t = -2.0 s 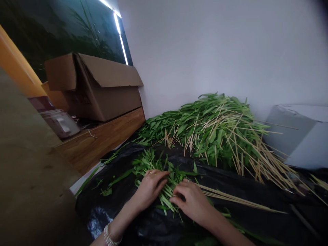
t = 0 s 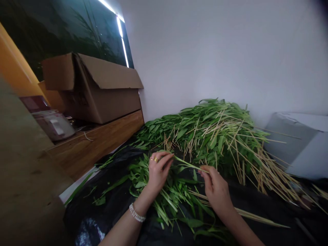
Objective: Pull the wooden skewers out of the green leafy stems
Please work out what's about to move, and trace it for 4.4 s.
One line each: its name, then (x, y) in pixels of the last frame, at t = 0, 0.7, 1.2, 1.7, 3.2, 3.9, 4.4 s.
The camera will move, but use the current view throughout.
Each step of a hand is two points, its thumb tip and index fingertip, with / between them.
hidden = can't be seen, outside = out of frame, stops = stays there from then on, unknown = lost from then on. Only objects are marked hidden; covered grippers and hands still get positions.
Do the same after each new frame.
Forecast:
green leafy stem: (186, 163) (186, 169) (182, 168) (187, 170) (188, 172) (189, 177) (188, 174)
left hand: (171, 160)/(174, 155) (176, 166)/(180, 164) (162, 156)/(165, 157) (180, 169)/(184, 163) (184, 173)/(184, 169) (183, 178)/(185, 178) (166, 157)/(168, 158)
right hand: (204, 173)/(200, 171) (199, 174)/(196, 174) (197, 176)/(194, 176) (199, 176)/(194, 175) (197, 176)/(194, 176) (197, 181)/(192, 184) (198, 178)/(195, 184)

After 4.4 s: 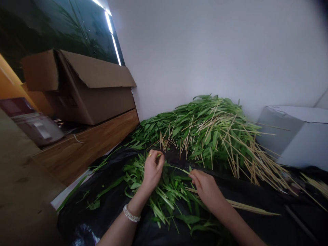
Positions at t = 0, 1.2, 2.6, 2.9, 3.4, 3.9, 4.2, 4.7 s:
green leafy stem: hidden hidden (164, 164) (177, 152) (181, 153) (178, 162) stops
left hand: (161, 156)/(163, 157) (214, 193)/(215, 194) (158, 165)/(162, 165) (183, 171)/(188, 165) (169, 163)/(175, 156) (165, 159)/(170, 155) (167, 161)/(169, 160) (150, 152)/(153, 153)
right hand: (194, 175)/(190, 180) (203, 168)/(198, 169) (197, 172)/(194, 173) (195, 168)/(190, 170) (192, 172)/(189, 172) stops

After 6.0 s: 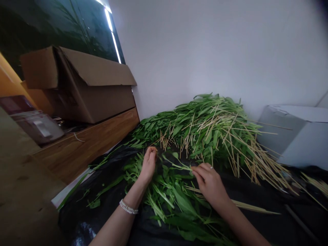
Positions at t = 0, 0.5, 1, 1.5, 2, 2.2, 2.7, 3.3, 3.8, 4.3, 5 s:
green leafy stem: (179, 165) (181, 167) (184, 168) (181, 167) (184, 164) (185, 164) (187, 170) (190, 167) (193, 171) hidden hidden
left hand: (154, 150)/(157, 152) (167, 158)/(170, 158) (178, 169)/(181, 165) (167, 160)/(170, 161) unknown
right hand: (195, 171)/(191, 170) (196, 170)/(193, 170) (194, 172)/(190, 171) (193, 172)/(189, 174) (195, 170)/(193, 175) (196, 170)/(193, 175) (195, 172)/(191, 176) (197, 171)/(195, 177) (198, 173)/(195, 177) (213, 159)/(206, 162) (204, 164)/(199, 162)

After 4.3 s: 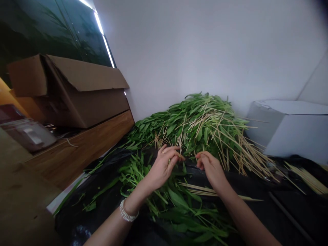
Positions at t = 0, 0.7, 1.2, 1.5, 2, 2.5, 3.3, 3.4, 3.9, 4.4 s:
small bunch of green stems: hidden hidden (160, 173) (163, 154) (171, 153) (171, 160) (171, 163) (169, 162) (173, 158) (173, 160)
left hand: (180, 158)/(185, 161) (170, 182)/(173, 183) (153, 172)/(155, 173) (155, 156)/(159, 152) (165, 166)/(170, 158) (155, 155)/(158, 153) (155, 161)/(157, 161) (154, 159)/(156, 160) (134, 144)/(137, 144) (159, 160)/(163, 157)
right hand: (201, 155)/(196, 159) (195, 161)/(191, 159) (182, 178)/(175, 171) (182, 169)/(178, 170) (182, 168)/(180, 171) (187, 167)/(184, 167) (187, 167)/(183, 167) (185, 168)/(182, 168) (191, 163)/(187, 162) (189, 166)/(185, 163)

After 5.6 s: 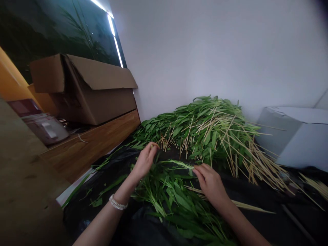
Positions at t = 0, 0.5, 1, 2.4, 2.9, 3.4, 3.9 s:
small bunch of green stems: (179, 164) (184, 167) (183, 166) (184, 173) (188, 165) (191, 168) (188, 176)
left hand: (158, 148)/(161, 150) (173, 167)/(176, 164) (161, 154)/(163, 155) (177, 175)/(177, 173) (165, 152)/(167, 153) (185, 164)/(186, 164) (187, 178)/(187, 173)
right hand: (195, 170)/(192, 171) (195, 171)/(191, 172) (194, 171)/(191, 172) (192, 175)/(188, 173) (197, 169)/(193, 172) (196, 170)/(194, 176) (193, 172)/(195, 182)

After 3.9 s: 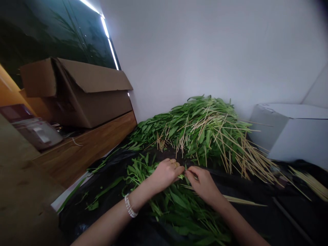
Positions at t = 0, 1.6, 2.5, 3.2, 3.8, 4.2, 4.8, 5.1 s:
small bunch of green stems: (183, 175) (193, 157) hidden hidden hidden hidden hidden hidden
bunch of leafy green stems: hidden hidden (145, 180) (154, 172) (168, 152) (179, 150) (177, 152) (170, 153)
left hand: (181, 177)/(182, 172) (190, 169)/(191, 167) (107, 200)/(110, 198) (144, 170)/(148, 172) (163, 166)/(169, 157) (158, 173)/(163, 170) (145, 154)/(149, 150) (159, 147)/(163, 145)
right hand: (187, 171)/(189, 180) (196, 163)/(194, 153) (185, 175)/(182, 165) (183, 175)/(179, 174) (178, 177)/(177, 181) (182, 168)/(181, 173) (189, 163)/(185, 165) (187, 169)/(183, 169)

